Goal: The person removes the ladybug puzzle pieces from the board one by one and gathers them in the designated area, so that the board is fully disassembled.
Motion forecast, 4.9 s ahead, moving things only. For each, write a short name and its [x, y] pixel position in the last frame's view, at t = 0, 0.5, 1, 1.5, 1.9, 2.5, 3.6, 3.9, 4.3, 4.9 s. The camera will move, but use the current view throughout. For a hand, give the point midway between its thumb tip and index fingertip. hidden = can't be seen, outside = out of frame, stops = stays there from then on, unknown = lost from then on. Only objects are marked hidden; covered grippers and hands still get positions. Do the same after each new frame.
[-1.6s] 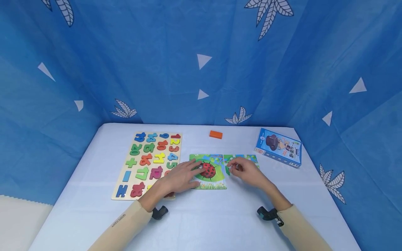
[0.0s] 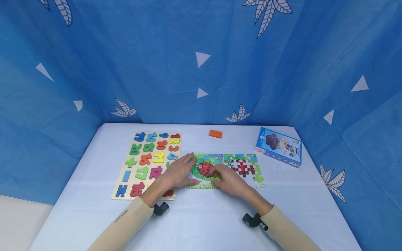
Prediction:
green and white jigsaw piece: [211, 183] [210, 180] [241, 174] [245, 182] stops
right hand: [210, 181] [215, 178] [245, 172] [250, 179] [249, 180] [250, 181] [248, 184] [247, 182] [233, 179] [212, 180]

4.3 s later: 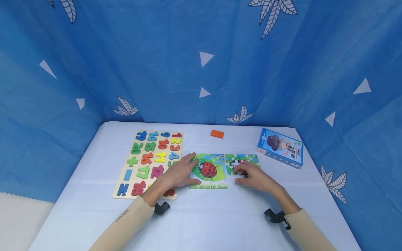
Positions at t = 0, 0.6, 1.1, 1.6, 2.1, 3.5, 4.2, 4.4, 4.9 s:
green and white jigsaw piece: [204, 184] [204, 184] [204, 184] [204, 184] [203, 182] [232, 175] [233, 183] stops
right hand: [235, 179] [213, 180] [202, 180] [198, 180] [198, 176] [232, 168] [233, 176] stops

